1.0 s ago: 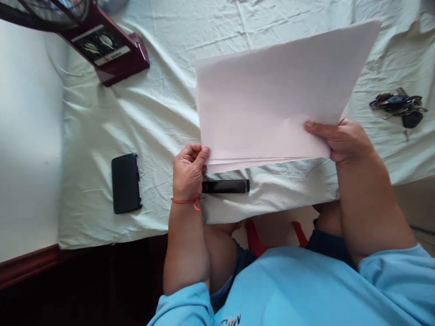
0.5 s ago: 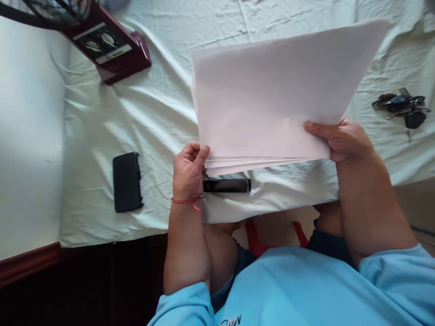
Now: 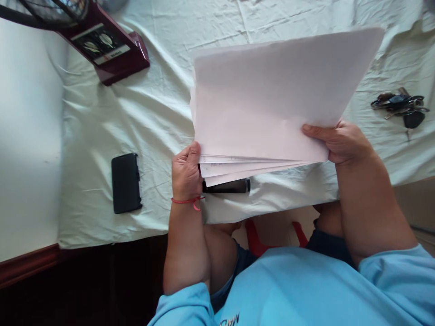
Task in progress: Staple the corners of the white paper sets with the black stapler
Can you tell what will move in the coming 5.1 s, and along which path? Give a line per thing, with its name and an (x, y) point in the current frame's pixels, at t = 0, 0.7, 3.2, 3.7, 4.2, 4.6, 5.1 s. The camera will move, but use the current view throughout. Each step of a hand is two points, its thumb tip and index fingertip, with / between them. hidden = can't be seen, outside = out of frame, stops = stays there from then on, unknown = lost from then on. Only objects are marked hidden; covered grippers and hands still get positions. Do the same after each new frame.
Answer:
stack of white paper sheets: (275, 102) (265, 114) (271, 145) (284, 123) (248, 135) (255, 108) (266, 102)
right hand: (296, 128)/(304, 119) (296, 124)/(298, 121) (289, 148)/(296, 141) (288, 142)/(297, 130) (290, 141)/(293, 133) (291, 130)/(293, 126) (294, 125)/(301, 119)

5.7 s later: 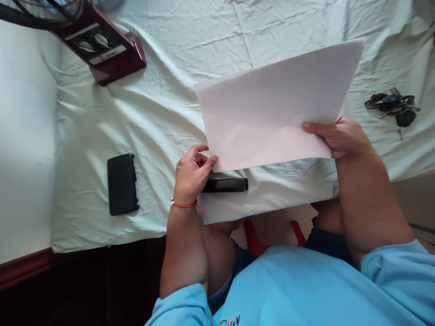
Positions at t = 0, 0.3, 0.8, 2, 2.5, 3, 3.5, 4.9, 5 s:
stack of white paper sheets: (277, 112) (286, 114) (290, 112) (293, 114) (286, 116) (284, 117) (282, 112) (270, 104) (270, 102)
black stapler: (225, 186) (225, 186) (222, 179) (208, 171) (208, 171) (210, 172) (211, 172) (219, 178) (219, 178)
left hand: (217, 157)/(211, 151) (237, 182)/(232, 170) (228, 184)/(229, 175) (219, 171)/(218, 166) (220, 169)/(220, 166) (222, 170)/(223, 170) (224, 169)/(223, 169) (216, 152)/(202, 162) (213, 149)/(199, 164)
right hand: (297, 127)/(305, 118) (304, 129)/(311, 119) (308, 127)/(315, 119) (310, 129)/(316, 119) (307, 129)/(312, 121) (305, 130)/(311, 122) (302, 126)/(310, 118) (295, 120)/(304, 114) (297, 120)/(304, 114)

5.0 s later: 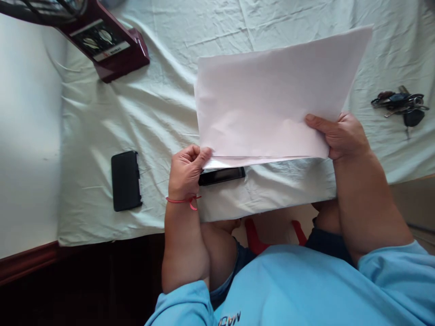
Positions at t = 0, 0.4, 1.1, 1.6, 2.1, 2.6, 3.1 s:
stack of white paper sheets: (274, 100) (278, 94) (273, 100) (273, 101) (264, 116) (267, 87) (286, 100)
left hand: (216, 147)/(202, 162) (220, 149)/(205, 161) (209, 144)/(202, 155) (197, 137)/(203, 149) (200, 138)/(199, 154) (194, 133)/(192, 148) unknown
right hand: (301, 118)/(309, 112) (303, 116)/(312, 109) (301, 118)/(308, 111) (301, 117)/(305, 112) (297, 121)/(298, 118) (301, 119)/(308, 110) (297, 123)/(312, 106)

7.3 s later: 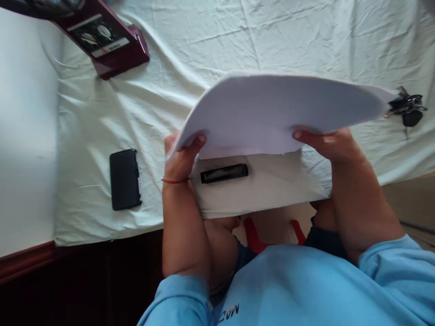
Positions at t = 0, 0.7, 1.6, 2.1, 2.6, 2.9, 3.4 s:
stack of white paper sheets: (268, 113) (272, 90) (272, 77) (273, 79) (278, 89) (294, 95) (298, 110)
left hand: (204, 134)/(196, 130) (202, 126)/(204, 122) (209, 124)/(210, 143) (226, 135)/(209, 152) (219, 133)/(207, 146) (227, 148)/(222, 147) (230, 154)/(226, 143)
right hand: (290, 132)/(298, 117) (298, 119)/(301, 108) (301, 115)/(315, 97) (302, 114)/(311, 104) (299, 124)/(306, 111) (311, 127)/(318, 113) (317, 132)/(318, 123)

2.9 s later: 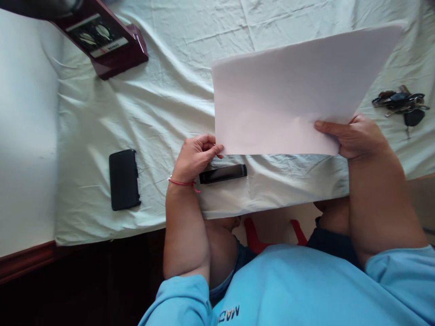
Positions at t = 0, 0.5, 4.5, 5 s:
stack of white paper sheets: (294, 95) (298, 109) (275, 118) (280, 91)
black stapler: (223, 174) (223, 174) hidden (227, 162)
right hand: (311, 127)/(318, 113) (317, 132)/(319, 123) (299, 125)/(305, 119) (306, 114)/(319, 109)

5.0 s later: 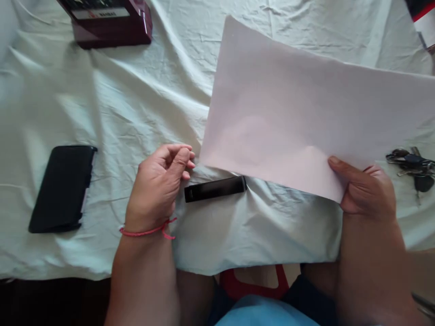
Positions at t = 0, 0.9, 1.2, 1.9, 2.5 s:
stack of white paper sheets: (299, 122) (303, 123) (304, 124) (299, 128) (295, 133)
left hand: (200, 144)/(195, 152) (223, 164)/(207, 186) (214, 147)/(204, 179) (199, 147)/(192, 164) (207, 150)/(194, 162)
right hand: (325, 156)/(340, 153) (330, 148)/(338, 150) (330, 149)/(339, 153) (323, 152)/(331, 150) (319, 155)/(325, 151)

